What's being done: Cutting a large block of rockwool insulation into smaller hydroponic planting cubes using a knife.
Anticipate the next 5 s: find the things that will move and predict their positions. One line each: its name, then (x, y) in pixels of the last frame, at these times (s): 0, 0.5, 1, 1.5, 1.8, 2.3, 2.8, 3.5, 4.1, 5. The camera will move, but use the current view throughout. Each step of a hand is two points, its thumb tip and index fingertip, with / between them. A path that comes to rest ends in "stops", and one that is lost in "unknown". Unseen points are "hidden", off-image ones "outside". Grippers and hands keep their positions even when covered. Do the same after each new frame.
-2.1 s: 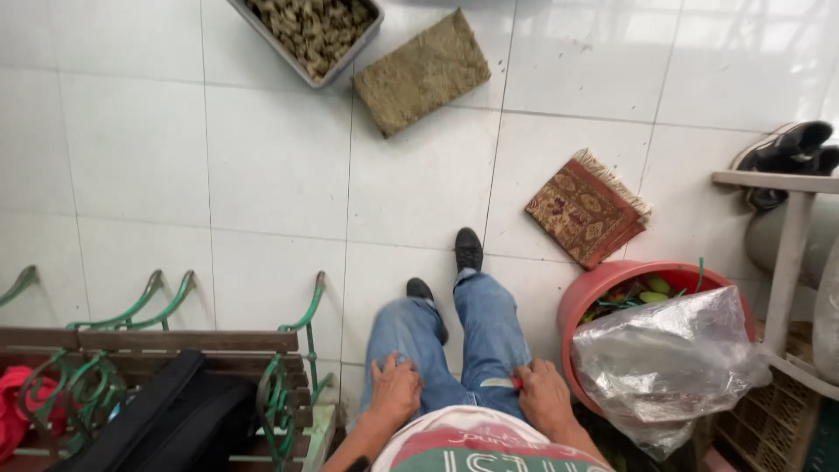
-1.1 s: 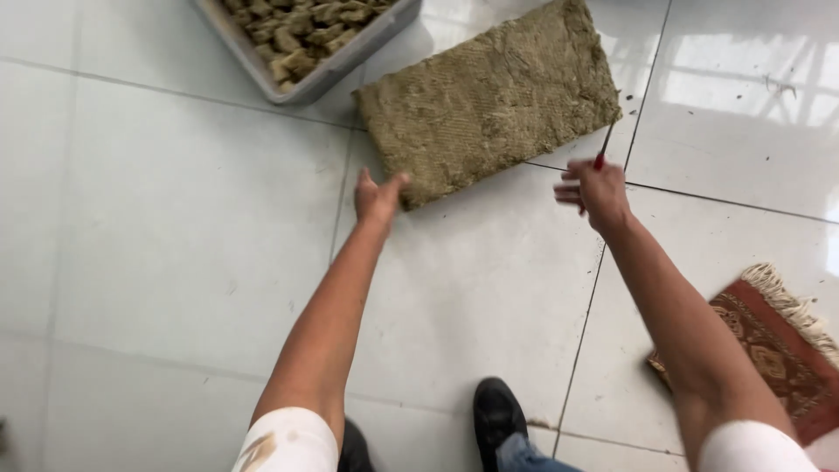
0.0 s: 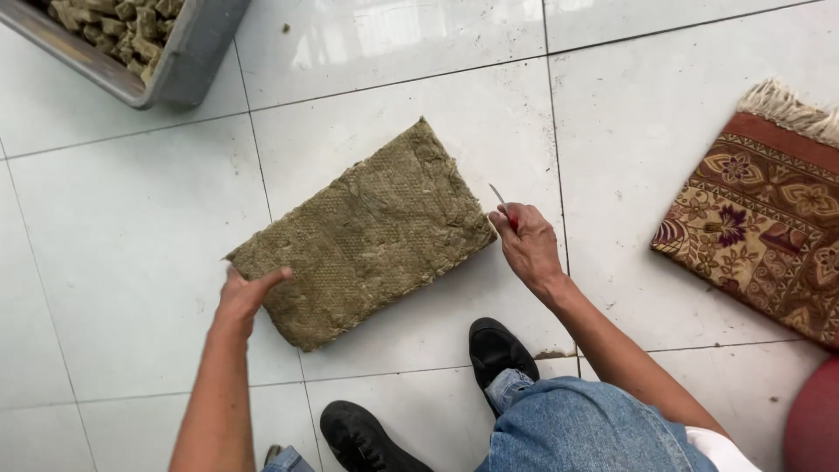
olive-brown rockwool slab: (363, 236) (316, 280) (272, 283) (356, 267) (369, 259) (374, 275) (374, 275) (374, 275) (381, 279) (384, 277)
red-handled knife: (507, 212) (495, 238) (534, 202) (498, 200) (495, 198) (465, 190) (511, 241) (524, 224) (432, 205) (429, 207)
grey plastic bin of rockwool cubes: (125, 33) (125, 33) (125, 33) (125, 33) (125, 33) (125, 33) (161, 39) (366, 96) stops
left hand: (293, 279)/(235, 274) (246, 242)/(233, 247) (194, 243)/(211, 232) (256, 271)/(251, 257) (268, 263)/(253, 263) (411, 182)/(374, 151) (249, 133)/(246, 118) (447, 154)/(460, 120) (416, 195)/(413, 180) (408, 188)/(399, 181)
right hand: (493, 217)/(498, 217) (480, 256)/(487, 241) (516, 210)/(515, 205) (490, 219)/(490, 210) (492, 214)/(491, 208) (478, 210)/(476, 195) (521, 269)/(519, 251) (528, 247)/(530, 229) (449, 230)/(448, 206) (446, 239)/(446, 210)

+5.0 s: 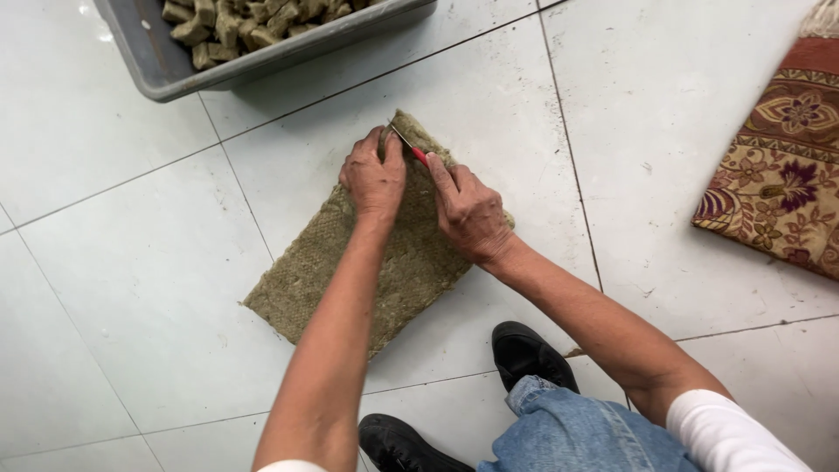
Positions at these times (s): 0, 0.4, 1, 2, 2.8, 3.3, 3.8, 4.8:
olive-brown rockwool slab: (380, 239) (369, 271) (362, 320) (391, 333) (387, 274) (375, 244) (377, 246) (397, 242)
red-handled knife: (416, 151) (444, 204) (489, 253) (515, 239) (440, 176) (435, 148) (448, 155) (436, 141)
left hand: (392, 135)/(381, 129) (408, 173)/(377, 156) (451, 237)/(416, 209) (517, 249)/(483, 213) (434, 173)/(425, 160) (448, 197)/(420, 155) (479, 271)/(451, 194) (410, 155)/(397, 109)
right hand: (443, 183)/(434, 150) (475, 233)/(469, 213) (514, 278)/(508, 257) (548, 290)/(541, 246) (458, 203)/(456, 175) (457, 183)/(454, 148) (469, 188)/(468, 154) (456, 175)/(452, 142)

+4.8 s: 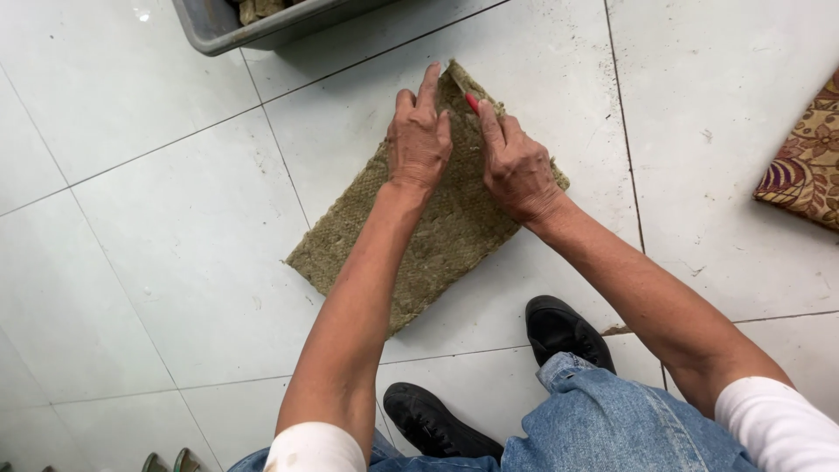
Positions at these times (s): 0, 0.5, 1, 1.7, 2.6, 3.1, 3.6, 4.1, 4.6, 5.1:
olive-brown rockwool slab: (426, 207) (426, 205) (428, 201) (424, 200) (410, 198) (411, 197) (409, 195) (402, 193) stops
red-handled knife: (469, 97) (465, 101) (465, 102) (462, 103) (478, 121) (490, 134) (496, 142) (501, 146) (516, 162) (518, 168)
left hand: (442, 115)/(429, 65) (445, 115)/(450, 68) (448, 112)/(453, 65) (438, 122)/(449, 68) (453, 136)/(456, 87) (461, 135)/(462, 86) (457, 162)/(486, 113) (475, 172)/(493, 124) (469, 180)/(493, 129) (480, 190)/(501, 140)
right hand: (489, 135)/(486, 97) (488, 137)/(481, 102) (489, 134)/(483, 100) (494, 137)/(477, 95) (504, 160)/(494, 114) (519, 174)/(508, 132) (528, 177)/(516, 140) (525, 178)/(517, 147) (543, 186)/(531, 160) (545, 198)/(535, 171)

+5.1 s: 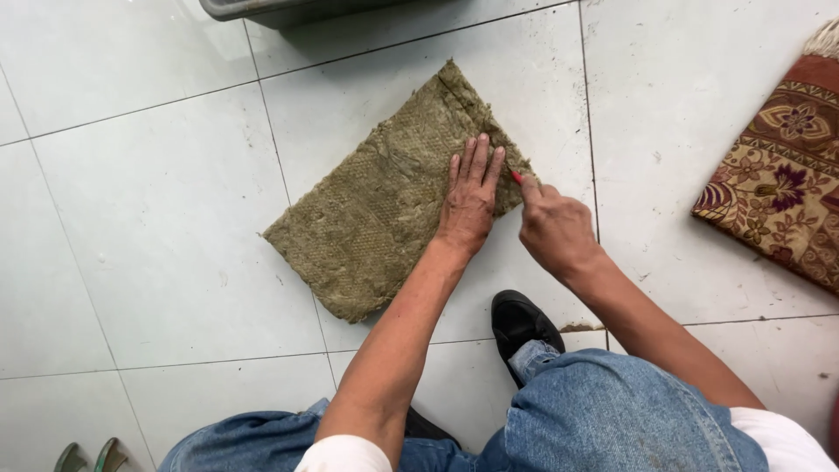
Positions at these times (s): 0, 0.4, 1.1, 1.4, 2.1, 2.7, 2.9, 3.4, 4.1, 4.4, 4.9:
red-handled knife: (515, 176) (528, 192) (540, 204) (543, 209) (573, 211) (447, 108) (449, 111) (445, 109) (447, 113) stops
left hand: (476, 195)/(500, 149) (473, 194)/(503, 148) (472, 195)/(503, 149) (474, 203)/(513, 156) (443, 155)/(445, 126) (434, 132)/(423, 91) (433, 132)/(424, 91) (435, 134)/(424, 93) (441, 141)/(438, 98) (442, 141)/(439, 99) (432, 152)/(443, 103)
right hand: (540, 205)/(530, 180) (550, 216)/(542, 190) (558, 231)/(555, 206) (560, 232)/(565, 236) (586, 243)/(591, 236) (470, 133)/(470, 109) (469, 137)/(471, 112) (472, 132)/(474, 128) (462, 142)/(470, 135) (465, 146)/(473, 138) (470, 148)/(476, 140)

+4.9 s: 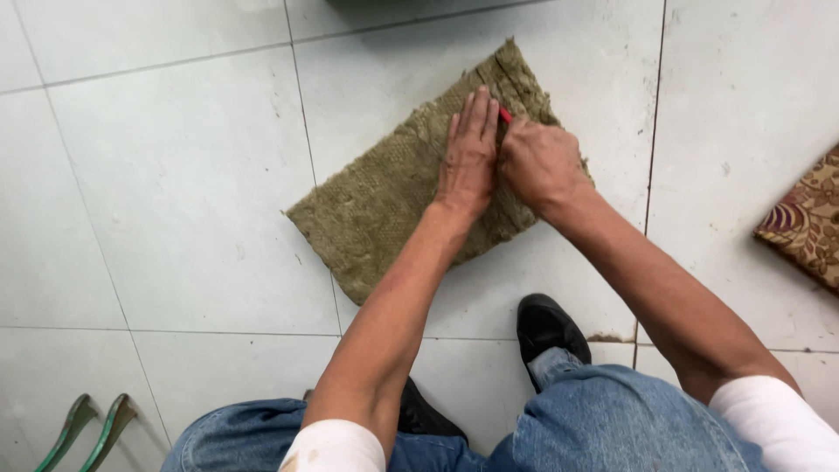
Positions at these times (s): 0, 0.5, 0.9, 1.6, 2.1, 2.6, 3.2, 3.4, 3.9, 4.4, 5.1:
olive-brown rockwool slab: (440, 182) (444, 185) (441, 186) (442, 181) (441, 184) (442, 182) (440, 179) (438, 184) (433, 177) (434, 203) (395, 180)
red-handled knife: (505, 114) (510, 129) (516, 138) (534, 163) (535, 168) (550, 190) (558, 204) (558, 209) (563, 220) (631, 215) (569, 99)
left hand: (477, 149)/(496, 98) (479, 149)/(496, 101) (483, 152)/(500, 109) (490, 169)/(514, 125) (496, 175)/(519, 133) (517, 178)/(526, 139) (513, 199)/(540, 157) (515, 204)/(539, 162) (520, 196)/(536, 157) (479, 128)/(450, 82) (451, 169)/(436, 122)
right hand: (521, 151)/(527, 143) (530, 158)/(534, 151) (538, 172)/(540, 162) (553, 194)/(556, 189) (554, 196)/(558, 193) (566, 219)/(568, 209) (579, 234)/(581, 231) (575, 237)/(581, 239) (575, 243)/(581, 246) (623, 237)/(622, 227) (560, 122)/(549, 113)

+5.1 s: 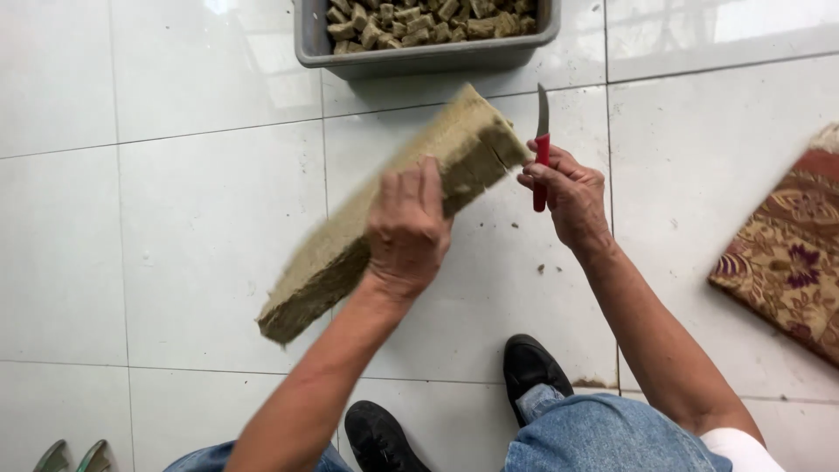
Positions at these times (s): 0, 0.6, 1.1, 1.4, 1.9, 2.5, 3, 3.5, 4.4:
olive-brown rockwool slab: (393, 210) (424, 209) (425, 237) (429, 260) (425, 260) (428, 259) (429, 262) (427, 253) (431, 259)
red-handled knife: (543, 147) (572, 170) (537, 160) (517, 161) (518, 172) (491, 181) (501, 194) (498, 188) (513, 213)
left hand: (442, 200)/(430, 160) (495, 225)/(492, 196) (492, 174)/(460, 139) (481, 182)/(477, 144) (479, 176)/(483, 147) (476, 165)/(475, 159) (481, 166)/(477, 153) (486, 164)/(486, 143) (488, 164)/(476, 139)
right hand: (536, 165)/(527, 158) (568, 194)/(566, 196) (539, 181)/(540, 181) (520, 184)/(517, 183) (527, 192)/(527, 181) (504, 208)/(508, 186) (512, 212)/(519, 199) (511, 213)/(517, 210) (525, 231)/(531, 227)

